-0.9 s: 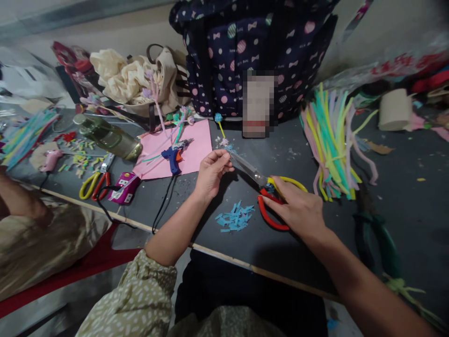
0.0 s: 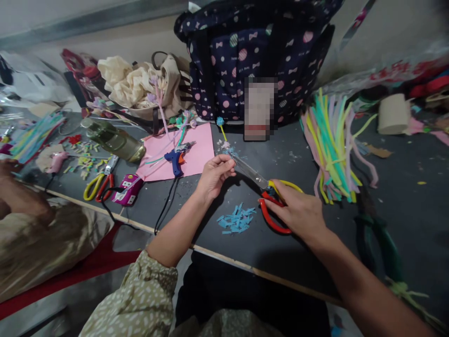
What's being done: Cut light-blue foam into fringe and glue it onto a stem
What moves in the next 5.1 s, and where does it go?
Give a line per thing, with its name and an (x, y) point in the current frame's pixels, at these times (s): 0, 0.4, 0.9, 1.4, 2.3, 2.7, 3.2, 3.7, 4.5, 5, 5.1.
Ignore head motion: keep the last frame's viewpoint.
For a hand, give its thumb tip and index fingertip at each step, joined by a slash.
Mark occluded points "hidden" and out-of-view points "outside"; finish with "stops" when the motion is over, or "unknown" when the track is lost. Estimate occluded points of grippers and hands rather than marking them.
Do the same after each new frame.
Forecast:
scissors with red and yellow handles: (267, 190) (269, 187) (268, 189) (268, 189) (284, 181) (282, 184) (281, 187) (280, 185) (273, 190) stops
left hand: (236, 161)/(229, 159) (233, 160)/(227, 158) (235, 161)/(228, 160) (235, 162)/(229, 161) (231, 158)/(225, 158) (232, 159)/(228, 156) (244, 182)/(257, 160) (239, 164)/(237, 154) (235, 161)/(232, 159) stops
right hand: (266, 198)/(272, 182) (266, 197)/(274, 179) (266, 197)/(273, 181) (267, 199)/(271, 181) (289, 193)/(283, 173) (282, 191)/(285, 175) (280, 192)/(285, 174) (281, 191)/(285, 174) (273, 199)/(273, 182) stops

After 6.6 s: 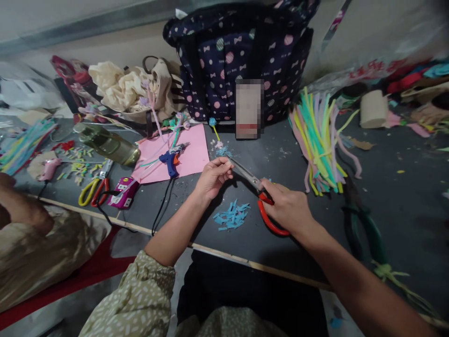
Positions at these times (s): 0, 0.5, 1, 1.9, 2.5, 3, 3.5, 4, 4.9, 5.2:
scissors with red and yellow handles: (261, 189) (267, 181) (264, 184) (262, 187) stops

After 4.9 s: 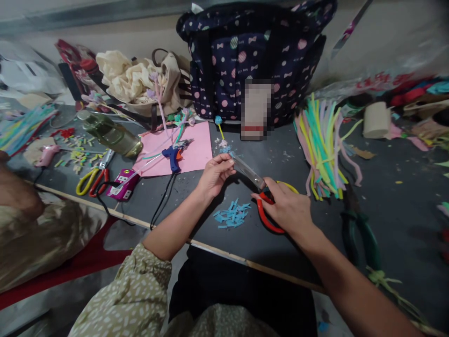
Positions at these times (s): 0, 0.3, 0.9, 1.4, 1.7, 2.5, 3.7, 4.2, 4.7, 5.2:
scissors with red and yellow handles: (265, 189) (264, 190) (263, 189) (273, 178) (274, 177) (292, 166) (299, 171) (291, 171) (282, 178) (286, 179)
small light-blue foam piece: (233, 158) (233, 158) (235, 159) (242, 164) (241, 165) hidden hidden hidden hidden hidden
small light-blue foam piece: hidden hidden hidden hidden hidden hidden (265, 181) (258, 171) (248, 180) (247, 164)
left hand: (235, 162)/(229, 159) (236, 163)/(230, 159) (237, 162)/(232, 159) (241, 172)/(244, 154) (240, 173)/(241, 147) (234, 183)/(239, 177) (266, 179)/(258, 178) (259, 173)/(257, 174) (249, 184)/(247, 178) (247, 161)/(245, 156)
right hand: (258, 194)/(264, 181) (258, 195)/(264, 182) (257, 194)/(263, 183) (269, 186)/(279, 171) (271, 183)/(279, 168) (285, 172)/(292, 160) (292, 172)/(294, 168) (285, 176)/(287, 167) (274, 182)/(280, 169) (276, 182)/(283, 169)

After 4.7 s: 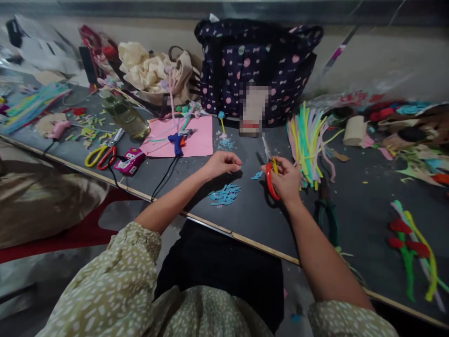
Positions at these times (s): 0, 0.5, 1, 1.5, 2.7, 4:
scissors with red and yellow handles: (270, 167) (273, 167) (260, 171) stops
small light-blue foam piece: (241, 166) (242, 151) (228, 138) stops
left hand: (242, 168)/(241, 164) (242, 149)/(241, 145) (229, 139)/(227, 135) (229, 140)/(226, 136) (230, 141)/(225, 139) (227, 140)/(221, 137)
right hand: (263, 169)/(270, 160) (264, 168)/(272, 160) (252, 178)/(261, 162) (251, 178)/(258, 165) stops

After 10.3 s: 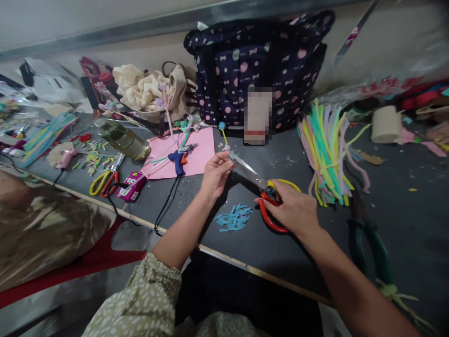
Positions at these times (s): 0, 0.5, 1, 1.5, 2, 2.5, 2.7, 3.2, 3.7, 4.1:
scissors with red and yellow handles: (267, 188) (267, 189) (267, 190) (267, 189) (271, 185) (272, 183) (275, 182) (275, 184) (285, 177) (289, 177)
left hand: (235, 162)/(229, 155) (236, 163)/(229, 157) (235, 162)/(228, 157) (236, 162)/(230, 157) (236, 163)/(233, 154) (233, 173)/(240, 152) (231, 165)/(229, 150) (228, 162)/(222, 145) (247, 198)/(258, 179) (254, 183)/(254, 182)
right hand: (262, 196)/(270, 182) (261, 197)/(270, 181) (259, 198)/(270, 183) (260, 196)/(272, 183) (267, 191)/(277, 178) (267, 192)/(279, 179) (270, 189)/(282, 174) (268, 189)/(280, 177) (279, 180)/(290, 178) (279, 180)/(291, 174)

